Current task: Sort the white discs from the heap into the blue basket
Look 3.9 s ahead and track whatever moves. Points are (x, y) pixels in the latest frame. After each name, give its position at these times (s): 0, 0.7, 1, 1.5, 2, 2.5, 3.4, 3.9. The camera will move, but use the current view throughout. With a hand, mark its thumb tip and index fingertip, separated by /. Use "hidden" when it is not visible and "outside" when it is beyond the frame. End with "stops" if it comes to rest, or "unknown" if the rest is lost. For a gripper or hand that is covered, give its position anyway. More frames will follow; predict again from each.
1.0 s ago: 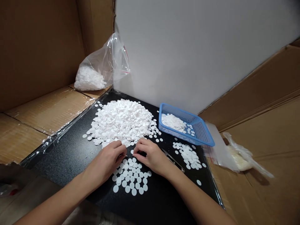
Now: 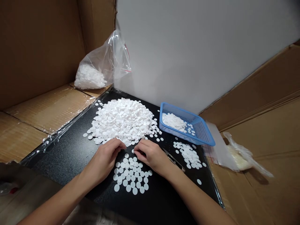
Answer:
bunch of white discs: (132, 175) (132, 175) (132, 175) (132, 175) (133, 175) (134, 175) (155, 136) (163, 121)
left hand: (119, 147)/(124, 152) (127, 155)/(134, 158) (116, 152)/(128, 151) (122, 160)/(134, 147) (140, 146)/(142, 145) (129, 151)/(134, 149) (125, 152)/(129, 152) (127, 153)/(131, 153)
right hand: (135, 151)/(134, 155) (138, 153)/(138, 156) (140, 147)/(139, 150) (144, 177)/(144, 152) (114, 181)/(119, 152) (124, 192)/(137, 155) (121, 160)/(123, 157) (158, 116)/(156, 123)

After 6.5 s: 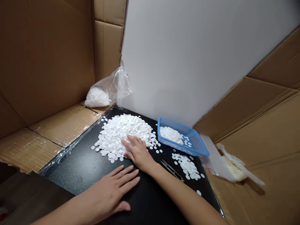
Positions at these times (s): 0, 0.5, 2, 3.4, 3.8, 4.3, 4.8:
bunch of white discs: (130, 150) (132, 155) (141, 163) stops
left hand: (135, 215)/(147, 187) (129, 169)/(130, 149) outside/(163, 205) (132, 177)/(131, 178) (140, 173)/(139, 180) (126, 180)/(127, 186) (131, 175)/(133, 179)
right hand: (125, 152)/(122, 142) (135, 167)/(127, 164) (154, 167)/(151, 169) (141, 176)/(143, 180) (144, 172)/(145, 178) (170, 153)/(169, 160) (158, 165)/(154, 167)

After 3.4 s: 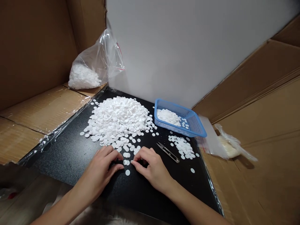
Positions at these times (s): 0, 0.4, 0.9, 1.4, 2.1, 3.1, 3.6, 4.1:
left hand: (123, 162)/(122, 163) (132, 158)/(131, 165) (116, 166)/(118, 171) (122, 160)/(124, 164) (114, 157)/(117, 159) (114, 158)/(115, 163) (116, 157)/(115, 160) (118, 156)/(118, 159)
right hand: (133, 161)/(135, 165) (135, 157)/(137, 163) (164, 136)/(162, 143) (150, 149)/(146, 151) (128, 162)/(127, 167) (130, 152)/(132, 156) (139, 167)/(141, 172) (147, 161)/(148, 166)

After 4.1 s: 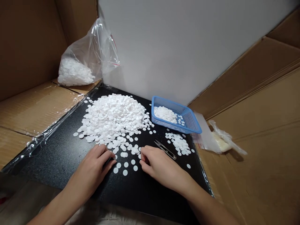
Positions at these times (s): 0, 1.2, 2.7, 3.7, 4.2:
left hand: (115, 158)/(115, 160) (125, 153)/(126, 161) (118, 155)/(116, 161) (118, 166)/(122, 166) (127, 176)/(134, 171)
right hand: (145, 160)/(147, 165) (146, 155)/(148, 160) (144, 157)/(143, 159) (141, 157)/(142, 158) (138, 152)/(137, 151)

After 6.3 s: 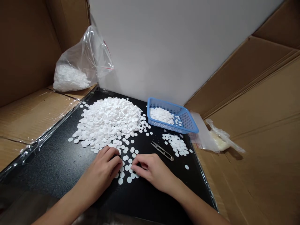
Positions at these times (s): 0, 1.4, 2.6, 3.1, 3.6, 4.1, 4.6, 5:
left hand: (121, 162)/(123, 167) (125, 171)/(130, 171) (120, 155)/(123, 154) (121, 151)/(120, 155) (119, 148)/(120, 152) (111, 153)/(115, 157) (101, 159)/(104, 160) (109, 157)/(112, 160)
right hand: (133, 166)/(133, 170) (137, 152)/(136, 152) (134, 151)/(133, 153) (129, 154)/(130, 156) (126, 150)/(124, 150) (131, 150)/(133, 152) (126, 152)/(127, 152) (125, 149)/(124, 152)

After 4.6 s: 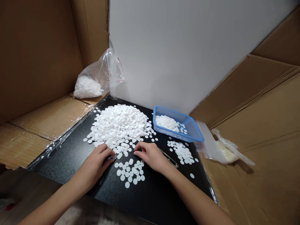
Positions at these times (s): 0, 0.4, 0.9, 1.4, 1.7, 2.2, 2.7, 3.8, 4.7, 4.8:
left hand: (112, 157)/(115, 159) (118, 157)/(121, 159) (125, 153)/(126, 158) (128, 154)/(129, 158) (128, 154)/(128, 158) (127, 150)/(128, 151) (128, 149)/(130, 151) (129, 153)/(129, 158) (113, 151)/(115, 158) (113, 152)/(115, 158)
right hand: (134, 154)/(135, 154) (133, 151)/(132, 154) (144, 145)/(143, 149) (184, 145)/(184, 146) (169, 139)/(169, 143) (141, 146)/(140, 149) (135, 145)/(136, 147) (144, 144)/(141, 146) (129, 152)/(131, 154) (126, 153)/(129, 154)

